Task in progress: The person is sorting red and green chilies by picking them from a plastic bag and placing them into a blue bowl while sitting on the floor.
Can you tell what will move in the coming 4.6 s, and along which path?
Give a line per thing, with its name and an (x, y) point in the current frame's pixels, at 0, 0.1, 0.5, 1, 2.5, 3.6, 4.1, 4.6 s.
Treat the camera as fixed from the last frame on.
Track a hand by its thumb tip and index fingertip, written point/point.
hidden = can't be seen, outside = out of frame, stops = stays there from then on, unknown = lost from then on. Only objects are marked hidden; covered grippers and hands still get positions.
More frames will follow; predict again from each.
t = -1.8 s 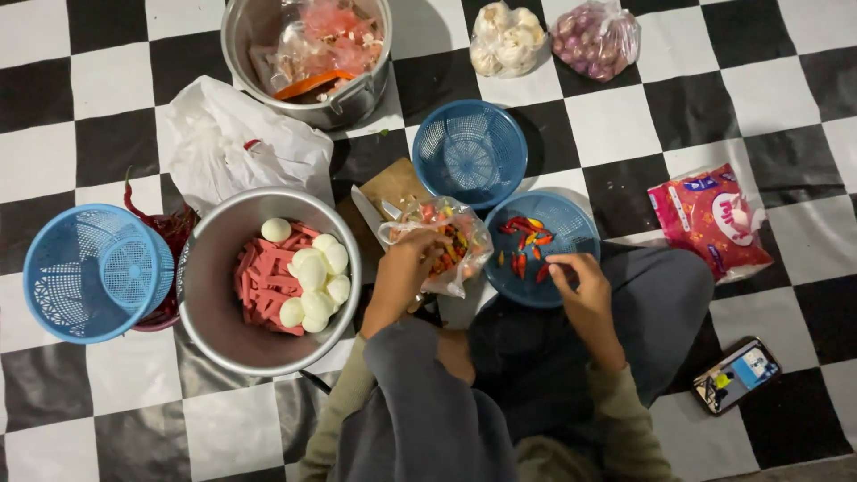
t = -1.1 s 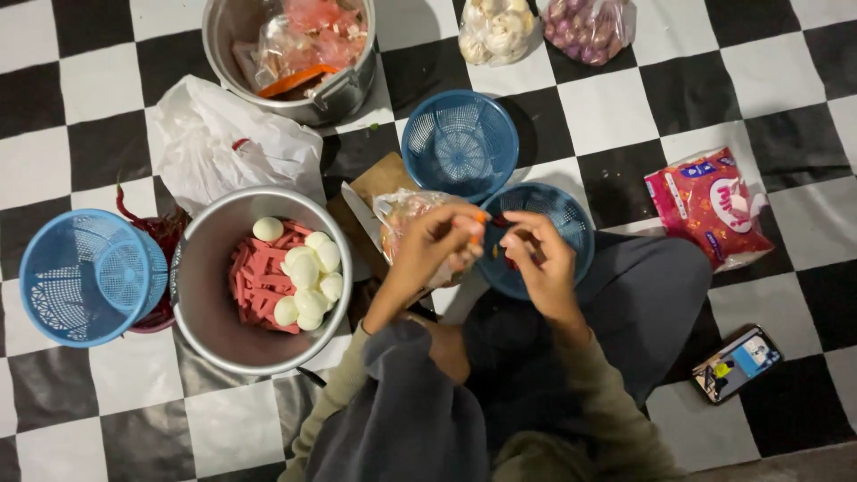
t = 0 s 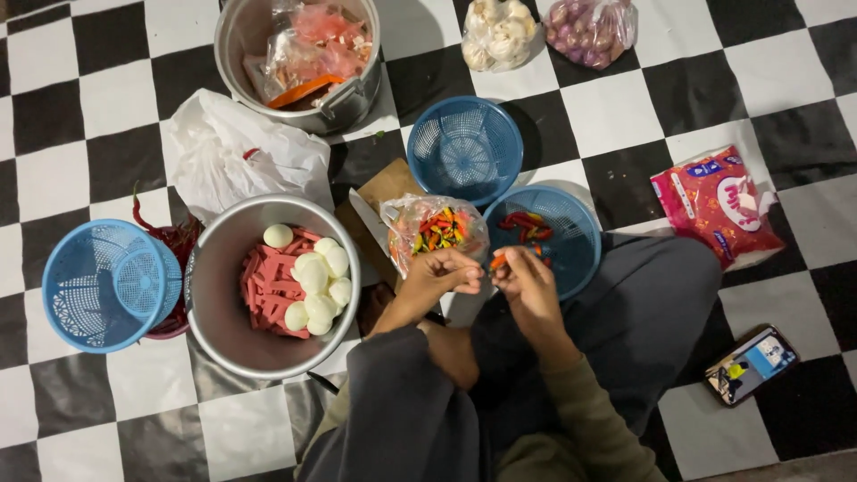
small orange chili: (498, 262) (514, 255) hidden hidden hidden hidden hidden hidden
red-orange chili: hidden hidden hidden hidden hidden (494, 282) (524, 272) (550, 262)
left hand: (473, 272)/(476, 265) (448, 260)/(455, 252) (435, 244)/(423, 229) (459, 248)/(468, 244) (426, 228)/(416, 214) (482, 292)/(495, 277) (466, 279)/(477, 279) (413, 245)/(409, 231)
right hand: (510, 250)/(496, 252) (534, 244)/(523, 240) (563, 262)/(557, 255) (538, 251)/(533, 233) (556, 261)/(554, 247) (501, 273)/(521, 295) (535, 263)/(529, 276) (546, 262)/(549, 252)

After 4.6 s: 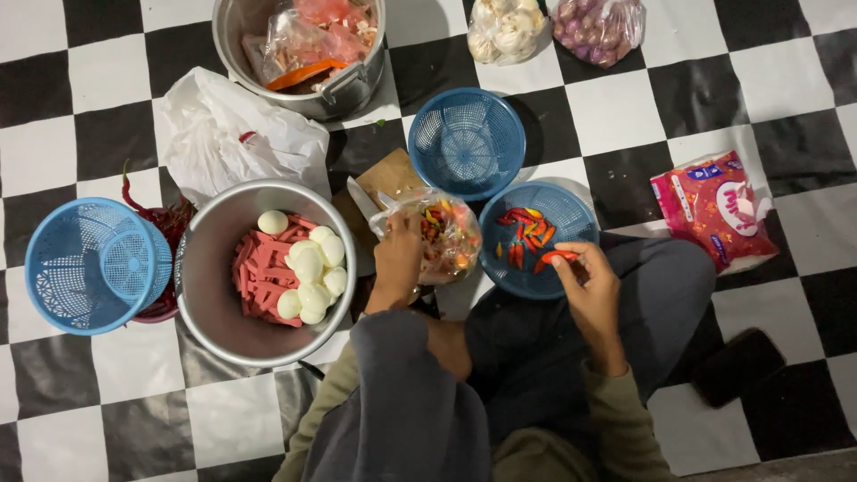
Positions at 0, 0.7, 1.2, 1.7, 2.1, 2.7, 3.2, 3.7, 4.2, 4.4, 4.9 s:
yellow chili: hidden (467, 236) (509, 277) (502, 283) (508, 298) (538, 255) (545, 259) stops
left hand: (417, 237)/(413, 222) (459, 243)/(459, 229) (483, 280)/(488, 273) (498, 286)/(502, 272) (497, 308)/(500, 315) (433, 260)/(422, 230) (425, 283)/(409, 251) (422, 258)/(414, 258) (429, 269)/(407, 241) (427, 264)/(409, 260) (452, 260)/(443, 262)
right hand: (553, 257)/(556, 247) (527, 260)/(526, 239) (501, 285)/(499, 272) (499, 288)/(502, 285) (508, 279)/(509, 291) (545, 262)/(543, 249) (512, 282)/(511, 264) (501, 290)/(495, 277) (493, 298)/(487, 286) (496, 297)/(491, 289) (483, 280)/(481, 255)

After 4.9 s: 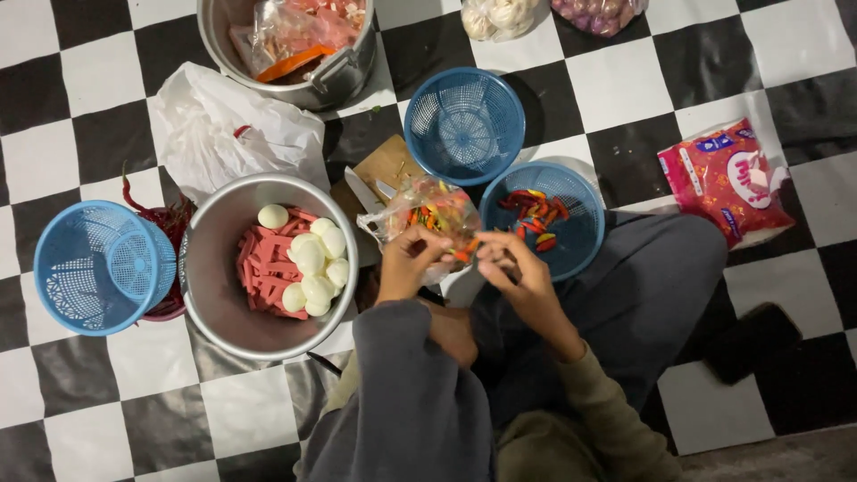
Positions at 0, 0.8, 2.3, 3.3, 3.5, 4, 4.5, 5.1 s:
orange chili: (466, 249) (485, 267) (479, 281) hidden hidden hidden hidden hidden
red-orange chili: hidden hidden hidden hidden hidden (443, 216) (445, 227) (467, 245)
yellow-orange chili: hidden hidden hidden hidden hidden (425, 231) (442, 245) (426, 225)
left hand: (450, 244)/(441, 247) (479, 276)/(480, 269) (465, 281)/(459, 285) (429, 236)/(427, 228) (429, 238)/(429, 235) (431, 237)/(418, 226) (446, 259)/(439, 243) (420, 236)/(422, 224)
right hand: (481, 264)/(478, 238) (487, 260)/(490, 260) (471, 288)/(479, 280) (526, 253)/(521, 240) (523, 253)/(519, 240) (504, 248)/(496, 242) (449, 230)/(446, 220) (454, 243)/(448, 238)

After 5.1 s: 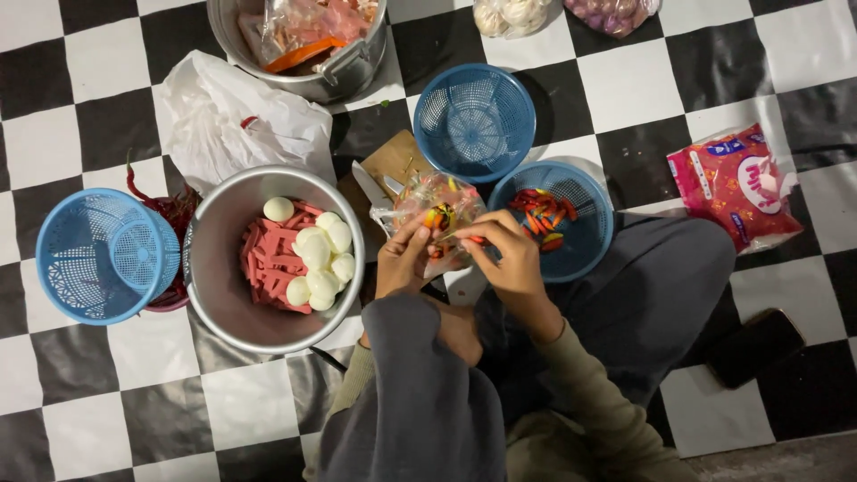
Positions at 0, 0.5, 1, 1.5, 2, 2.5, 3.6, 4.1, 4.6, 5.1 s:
clear plastic bag of chilies: (437, 216) (437, 216) (437, 216) (437, 216) (437, 216) (445, 218) (432, 216) (438, 220) (428, 224) (423, 228)
yellow-orange chili: (431, 218) (451, 222) (471, 226) (477, 240) (503, 254) hidden hidden hidden hidden hidden
left hand: (426, 230)/(427, 217) (449, 241)/(449, 229) (452, 241)/(458, 240) (457, 249)/(466, 246) (479, 274)/(491, 277) (445, 239)/(428, 214) (424, 220)/(427, 189) (394, 196)/(397, 194) (391, 185)/(380, 183) (388, 197)/(391, 204)
right hand: (462, 237)/(456, 232) (457, 242)/(460, 235) (478, 236)/(474, 228) (504, 226)/(509, 208) (511, 236)/(507, 259) (541, 234)/(546, 217) (454, 227)/(456, 195) (438, 244)/(432, 227) (411, 238)/(396, 214) (437, 236)/(426, 235)

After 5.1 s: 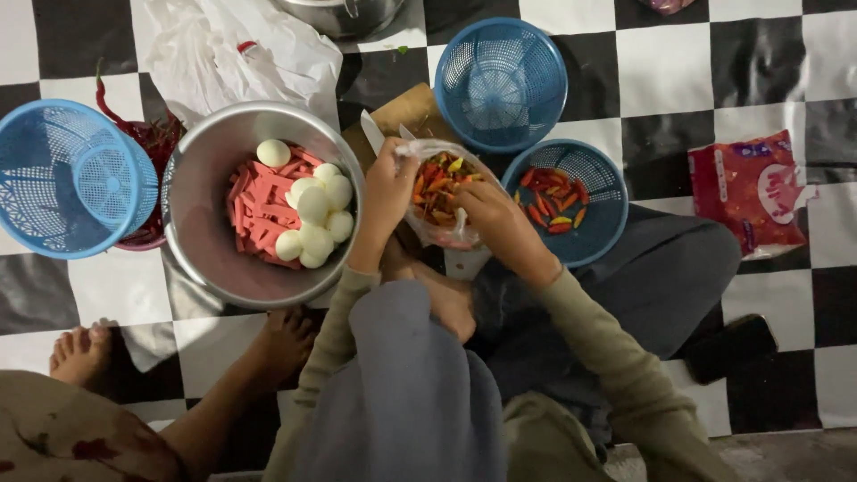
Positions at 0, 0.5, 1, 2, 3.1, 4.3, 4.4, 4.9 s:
clear plastic bag of chilies: (446, 190) (451, 191) (460, 180) (471, 186) (474, 177) stops
small orange chili: hidden hidden hidden (424, 192) (498, 230) hidden hidden hidden
bright orange chili: hidden hidden hidden hidden hidden (524, 190) (517, 195) (531, 213)
left hand: (410, 149)/(411, 158) (419, 156)/(397, 127) (464, 207)/(464, 195) (433, 175)/(432, 171) (491, 238)/(481, 251) (525, 201)/(531, 185) (521, 196)/(532, 189) (517, 225)/(518, 215)
right hand: (459, 201)/(447, 198) (445, 191)/(438, 182) (474, 199)/(473, 187) (526, 190)/(527, 176) (508, 220)/(496, 223) (512, 209)/(525, 176) (525, 204)/(529, 186) (549, 204)/(548, 209)

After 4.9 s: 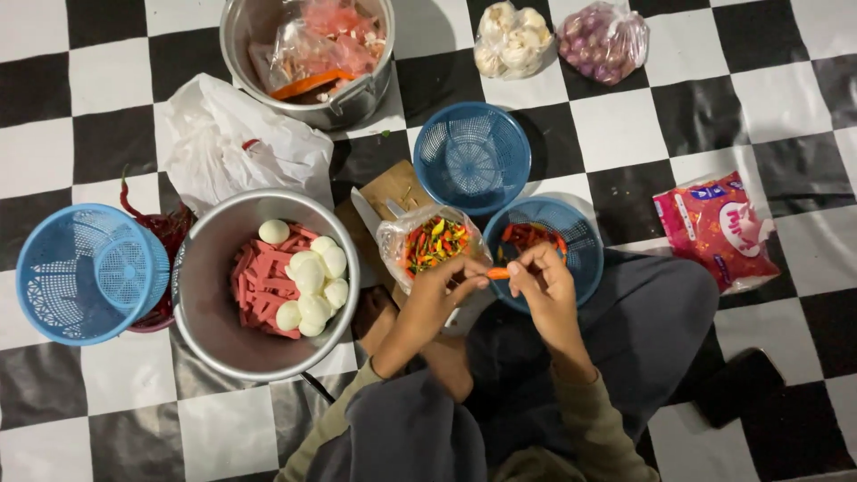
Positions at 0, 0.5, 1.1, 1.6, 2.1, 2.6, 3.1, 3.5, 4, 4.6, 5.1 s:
clear plastic bag of chilies: (431, 244) (431, 244) (431, 244) (428, 258) (426, 254) (426, 254) (423, 268) (421, 276) (420, 275) (423, 280) (427, 275)
bright orange chili: (498, 273) (496, 321) (526, 276) hidden hidden hidden hidden hidden hidden hidden hidden
small orange chili: hidden hidden hidden hidden (485, 284) (495, 318) hidden hidden hidden hidden hidden
yellow chili: hidden hidden hidden hidden hidden hidden hidden hidden (441, 291) (469, 282) (459, 305)
left hand: (486, 285)/(486, 275) (480, 320)/(475, 324) (476, 320)/(480, 310) (448, 249)/(444, 241) (475, 284)/(470, 267) (467, 319)/(476, 329) (410, 287)/(420, 272) (405, 300)/(411, 288) (422, 299)/(429, 297) (470, 353)/(482, 349) (438, 327)/(428, 316)
right hand: (514, 264)/(514, 268) (514, 310)/(500, 318) (544, 277)/(533, 278) (536, 297)/(528, 285) (492, 292)/(493, 281) (502, 313)/(502, 314) (515, 282)/(519, 264) (432, 266)/(427, 256) (431, 295)/(422, 286) (479, 275)/(466, 271) (454, 312)/(460, 295)

